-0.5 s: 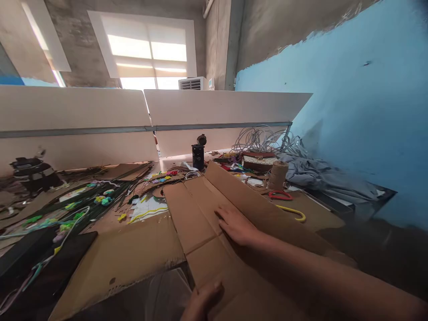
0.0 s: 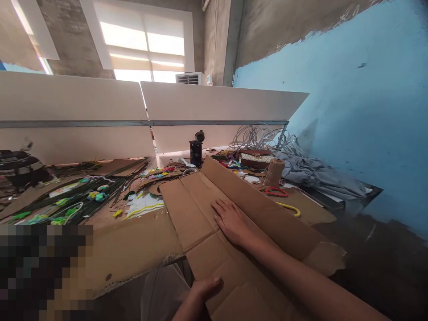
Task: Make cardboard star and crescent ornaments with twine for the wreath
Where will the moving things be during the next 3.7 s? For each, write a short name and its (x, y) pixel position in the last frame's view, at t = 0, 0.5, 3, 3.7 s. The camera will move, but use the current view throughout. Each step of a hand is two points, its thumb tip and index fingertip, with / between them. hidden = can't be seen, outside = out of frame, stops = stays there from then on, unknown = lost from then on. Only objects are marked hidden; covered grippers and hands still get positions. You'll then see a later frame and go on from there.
brown cardboard sheet with shipping label: (234, 245) (233, 243) (250, 235) (240, 214)
left hand: (214, 266)/(221, 266) (221, 281)/(230, 278) (265, 224)/(256, 196) (260, 223)/(259, 205)
right hand: (216, 216)/(212, 205) (214, 218)/(210, 206) (254, 183)/(244, 181) (200, 201)/(199, 189)

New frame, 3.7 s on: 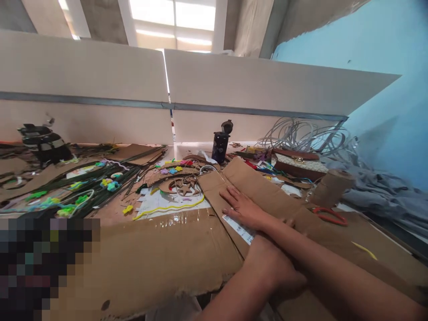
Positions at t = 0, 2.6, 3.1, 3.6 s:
brown cardboard sheet with shipping label: (281, 245) (243, 214) (237, 220) (240, 219)
left hand: (321, 273)/(317, 241) (228, 176)/(230, 170) (226, 172)/(225, 166) (233, 174)/(231, 169)

